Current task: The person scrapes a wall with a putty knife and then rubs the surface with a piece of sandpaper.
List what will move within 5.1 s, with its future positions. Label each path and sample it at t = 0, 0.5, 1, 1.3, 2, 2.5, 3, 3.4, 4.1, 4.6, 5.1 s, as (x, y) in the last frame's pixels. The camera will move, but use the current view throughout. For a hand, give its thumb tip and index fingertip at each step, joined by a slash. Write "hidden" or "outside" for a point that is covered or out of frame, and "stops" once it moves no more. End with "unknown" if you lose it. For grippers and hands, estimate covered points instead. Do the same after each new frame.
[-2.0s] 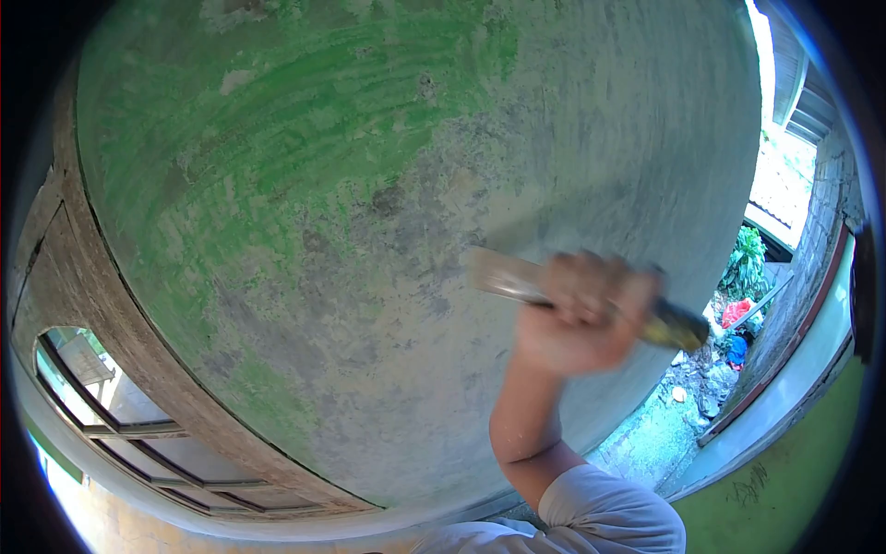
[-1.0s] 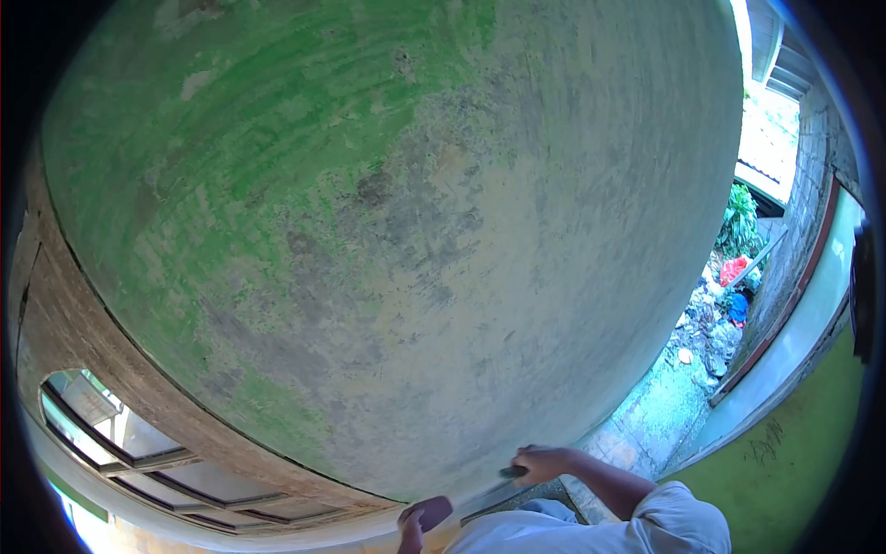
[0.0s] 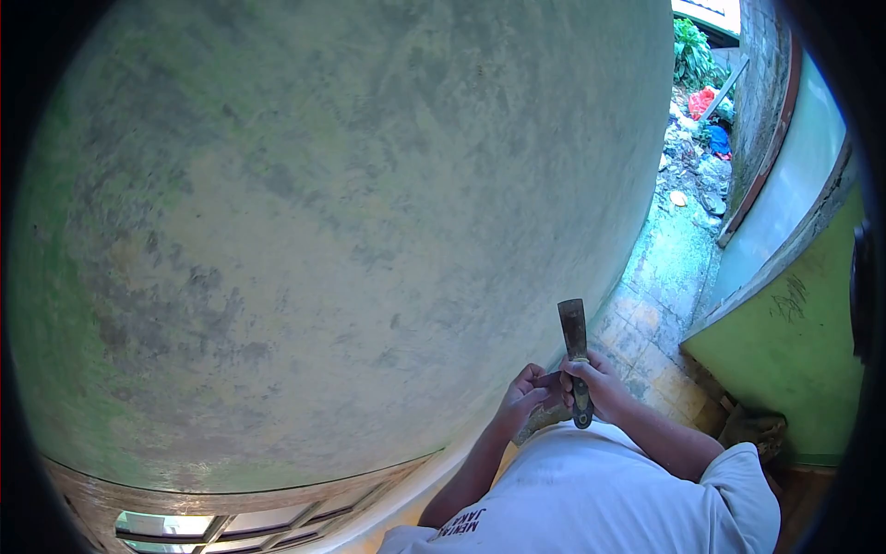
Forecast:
metal putty knife: (577, 363) (600, 341) (610, 312) (600, 305) (563, 312) (549, 301) (543, 286) (541, 291) (507, 341) (454, 368) (396, 419)
brown sandpaper sheet: (550, 385) (581, 360) (601, 371) (571, 383) (580, 398) (579, 388) (577, 373) (575, 379) (555, 428) (520, 456) (465, 524)
left hand: (546, 390)/(545, 378) (589, 364)/(586, 349) (588, 366)/(586, 350) (561, 349)/(569, 355) (596, 356)/(587, 354) (591, 346)/(588, 349) (587, 331)/(584, 330) (587, 339)/(584, 336) (559, 373)/(558, 381) (514, 398)/(518, 409) (460, 465)/(466, 459)
right hand: (570, 364)/(566, 368) (590, 349)/(582, 343) (602, 305)/(591, 304) (593, 284)/(580, 298) (554, 292)/(561, 314) (541, 286)/(554, 310) (534, 270)/(551, 296) (532, 274)/(546, 301) (491, 341)/(497, 359) (442, 377)/(449, 395) (450, 434)/(422, 444)

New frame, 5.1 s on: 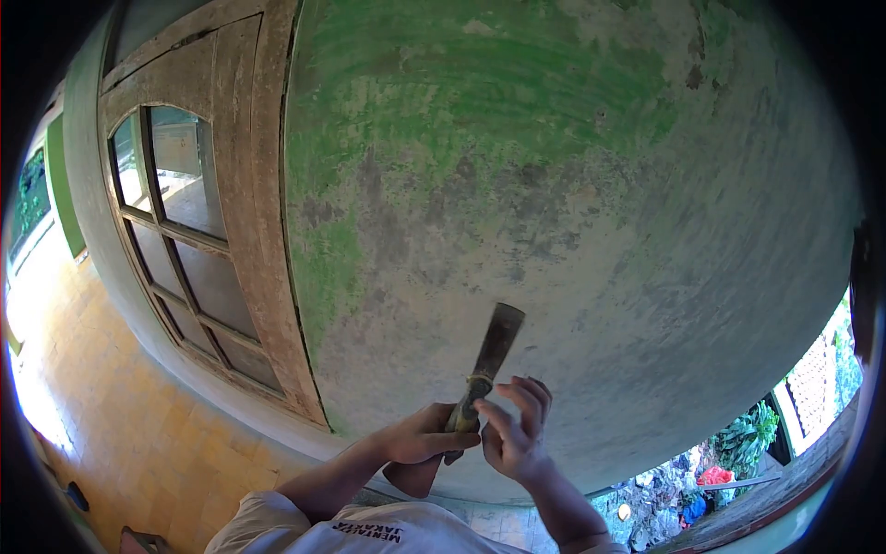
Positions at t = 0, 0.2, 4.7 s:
brown sandpaper sheet: (413, 474) (398, 478) outside
right hand: (494, 417)/(495, 402) (473, 431)/(462, 418) unknown

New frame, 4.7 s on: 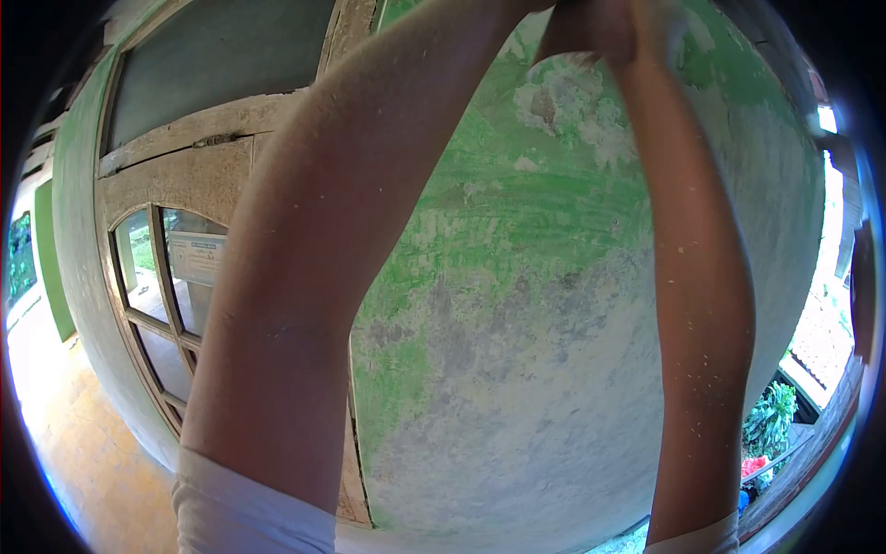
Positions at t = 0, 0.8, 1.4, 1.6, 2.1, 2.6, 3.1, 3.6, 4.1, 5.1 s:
metal putty knife: hidden (644, 11) (647, 13) (649, 15) (641, 32) (634, 49) (654, 42) (622, 45) (655, 50) (624, 47)
brown sandpaper sheet: (584, 30) (583, 49) (600, 40) (577, 54) (530, 52) (407, 78) (404, 82) (406, 84) (406, 87) (401, 90)
left hand: outside/(640, 0) outside/(654, 2) outside/(670, 4) outside/(655, 10) outside/(596, 2) (475, 27)/(449, 58) (465, 46)/(446, 56) (462, 47)/(445, 59) (461, 53)/(440, 62) (466, 47)/(431, 66)
right hand: outside outside outside (626, 1)/outside outside outside/(663, 24) (678, 8)/(672, 25) outside/(647, 13) outside/(655, 11) outside/(653, 14)

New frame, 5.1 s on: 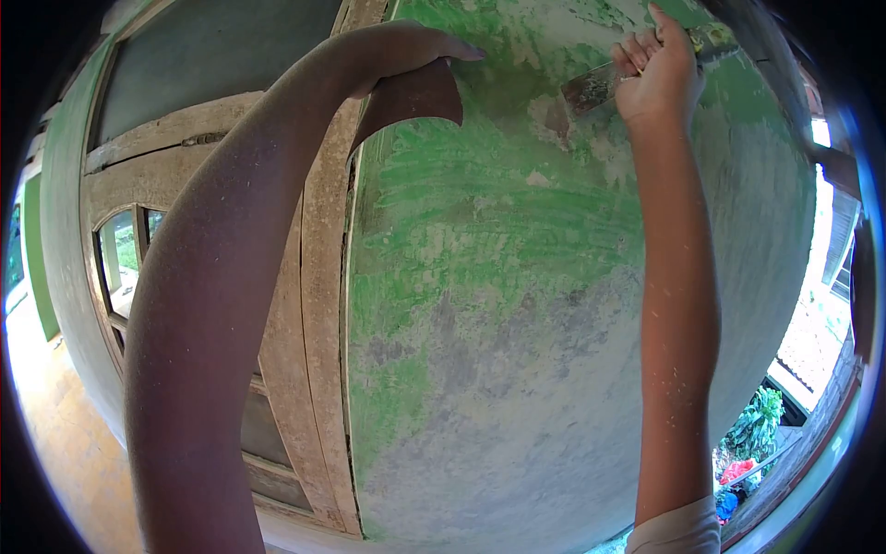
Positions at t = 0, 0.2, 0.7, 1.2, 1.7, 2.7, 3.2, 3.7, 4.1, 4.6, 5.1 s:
metal putty knife: (645, 66) (676, 80) (693, 84) (634, 81) (654, 87) (652, 82) (646, 87) (675, 94) (637, 84) (665, 97) (636, 75)
right hand: (682, 15)/(677, 36) (683, 25)/(687, 47) (700, 31)/(712, 66) (665, 28)/(674, 62) (684, 35)/(693, 73) (685, 33)/(690, 68) (676, 34)/(680, 70) (678, 37)/(686, 69) (660, 24)/(672, 58) (683, 35)/(694, 74) (658, 21)/(663, 44)

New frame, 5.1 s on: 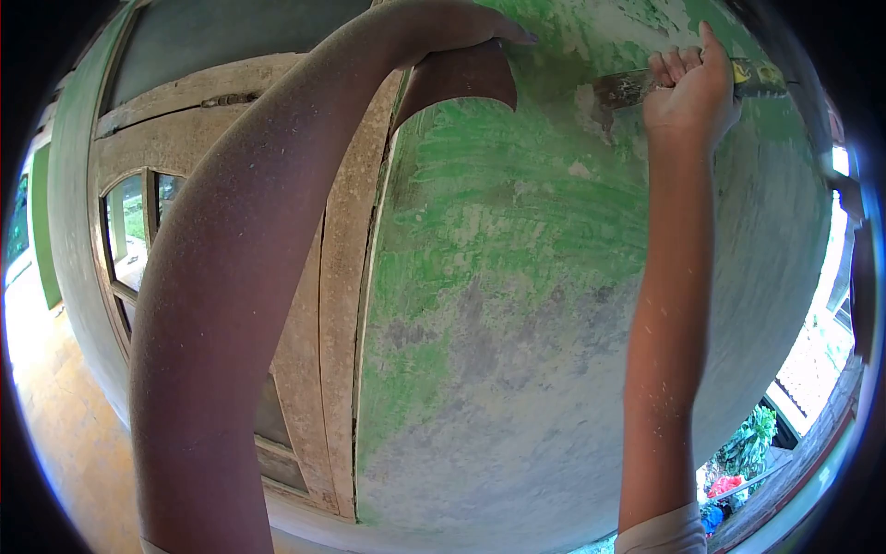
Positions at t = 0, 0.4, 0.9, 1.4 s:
metal putty knife: (687, 80) (701, 98) (689, 92) (729, 105)
right hand: (713, 34)/(715, 56) (731, 56)/(731, 77) (715, 43)/(715, 68) (737, 56)/(733, 73)

